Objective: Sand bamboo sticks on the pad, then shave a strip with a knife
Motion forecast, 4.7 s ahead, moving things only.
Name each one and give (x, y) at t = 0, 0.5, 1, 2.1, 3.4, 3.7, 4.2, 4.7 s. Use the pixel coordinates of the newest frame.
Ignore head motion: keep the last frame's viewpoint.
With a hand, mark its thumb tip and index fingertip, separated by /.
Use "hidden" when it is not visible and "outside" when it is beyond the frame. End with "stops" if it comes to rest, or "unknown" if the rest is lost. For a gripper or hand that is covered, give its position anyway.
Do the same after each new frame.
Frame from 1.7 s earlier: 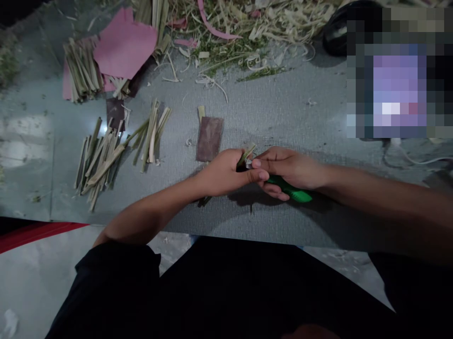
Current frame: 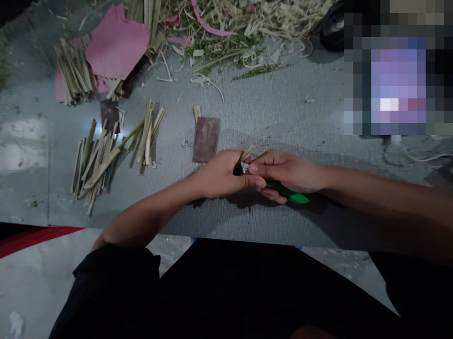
green utility knife: (275, 186) (274, 185) (276, 187) (275, 187) (272, 167) (275, 175) (270, 177) (276, 179)
thin bamboo strip: (239, 164) (238, 164) (239, 166) (238, 164) (243, 149) (241, 161) stops
left hand: (281, 187)/(238, 174) (280, 186)/(240, 176) (280, 186)/(242, 176) (279, 186)/(242, 177) (267, 152)/(247, 167) (275, 172)/(251, 175) (270, 165)/(240, 174) (273, 167)/(248, 176)
right hand: (239, 172)/(259, 186) (238, 171)/(259, 187) (239, 172)/(260, 186) (238, 171)/(260, 188) (256, 137)/(258, 166) (247, 157)/(261, 178) (240, 157)/(261, 177) (242, 161)/(263, 178)

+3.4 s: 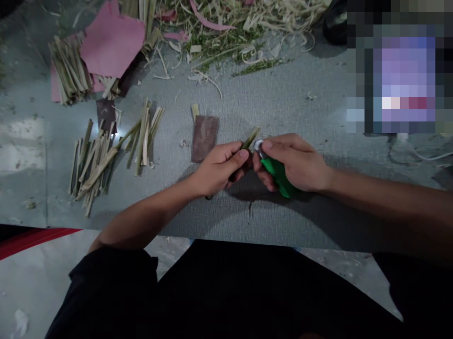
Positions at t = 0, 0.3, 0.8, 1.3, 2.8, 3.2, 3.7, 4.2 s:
green utility knife: (273, 168) (275, 176) (271, 178) (277, 180) (275, 179) (280, 180) (269, 178) (283, 179)
thin bamboo strip: (242, 149) (240, 161) (240, 159) (241, 160) (240, 163) (242, 166) stops
left hand: (267, 151)/(246, 166) (275, 173)/(250, 175) (270, 165)/(240, 174) (274, 167)/(247, 176) (280, 167)/(245, 183) (279, 174)/(250, 184) (268, 162)/(239, 178) (281, 183)/(247, 183)
right hand: (255, 136)/(258, 166) (246, 157)/(261, 178) (238, 157)/(261, 177) (240, 161)/(263, 179) (240, 164)/(261, 182) (244, 172)/(262, 185) (236, 160)/(260, 177) (248, 177)/(271, 190)

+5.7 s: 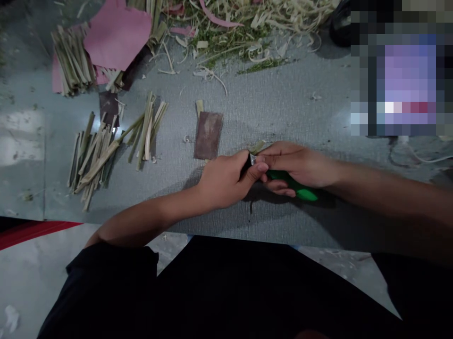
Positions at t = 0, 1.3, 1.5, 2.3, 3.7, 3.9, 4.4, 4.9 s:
green utility knife: (282, 176) (286, 170) (288, 169) (288, 168) (284, 180) (283, 180) (280, 180) (280, 182)
left hand: (275, 165)/(244, 173) (252, 184)/(245, 161) (254, 187)/(246, 163) (256, 188)/(247, 163) (284, 172)/(253, 180) (283, 170)/(254, 182) (282, 165)/(250, 181) (276, 166)/(252, 181)
right hand: (243, 159)/(266, 175) (271, 145)/(280, 174) (276, 142)/(280, 173) (276, 142)/(282, 172) (251, 171)/(272, 180) (246, 168)/(268, 180) (244, 162)/(268, 176) (241, 165)/(264, 180)

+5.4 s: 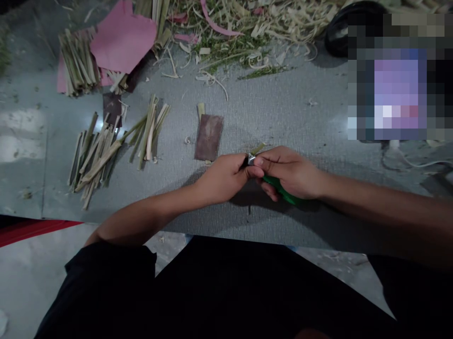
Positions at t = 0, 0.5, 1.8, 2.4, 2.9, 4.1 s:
right hand: (238, 160)/(262, 178) (240, 158)/(260, 175) (239, 158)/(259, 177) (239, 159)/(263, 175) (241, 149)/(261, 171) (241, 163)/(263, 178)

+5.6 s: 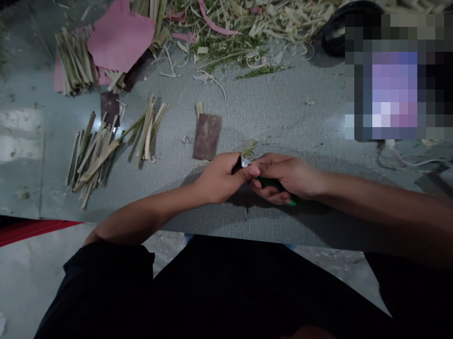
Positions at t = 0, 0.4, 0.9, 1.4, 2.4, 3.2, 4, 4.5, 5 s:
green utility knife: (268, 182) (272, 187) (270, 181) (269, 183) (268, 185) (283, 139) (276, 180) (272, 181) (272, 179)
left hand: (273, 166)/(243, 179) (274, 173)/(240, 182) (272, 166)/(247, 183) (268, 169)/(245, 179) (268, 169)/(241, 175) (279, 181)/(242, 175) (282, 175)/(246, 181) (276, 171)/(243, 182) (274, 169)/(241, 167)
right hand: (236, 170)/(258, 184) (242, 179)/(263, 189) (235, 166)/(259, 183) (234, 172)/(259, 186) (235, 170)/(258, 186) (248, 142)/(266, 148) (245, 166)/(269, 184) (242, 167)/(261, 182) (240, 164)/(263, 182)

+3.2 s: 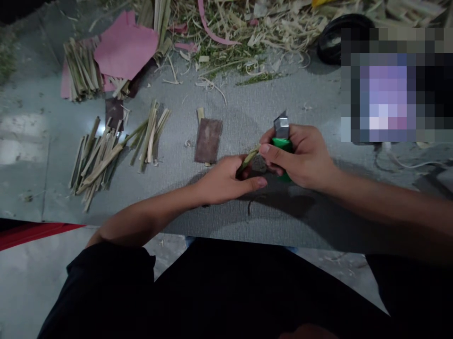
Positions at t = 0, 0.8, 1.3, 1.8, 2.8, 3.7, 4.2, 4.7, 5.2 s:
green utility knife: (282, 143) (276, 182) (272, 183) (272, 181) (269, 180) (271, 186) stops
left hand: (279, 183)/(243, 177) (282, 177)/(246, 184) (276, 174)/(243, 184) (274, 171)/(242, 170) (271, 165)/(237, 177) (272, 174)/(236, 178) (271, 169)/(235, 177) (273, 172)/(237, 180) (272, 174)/(237, 180)
right hand: (248, 145)/(265, 151) (245, 169)/(269, 187) (243, 170)/(262, 184) (240, 167)/(263, 184) (241, 166)/(260, 183) (240, 172)/(262, 187) stops

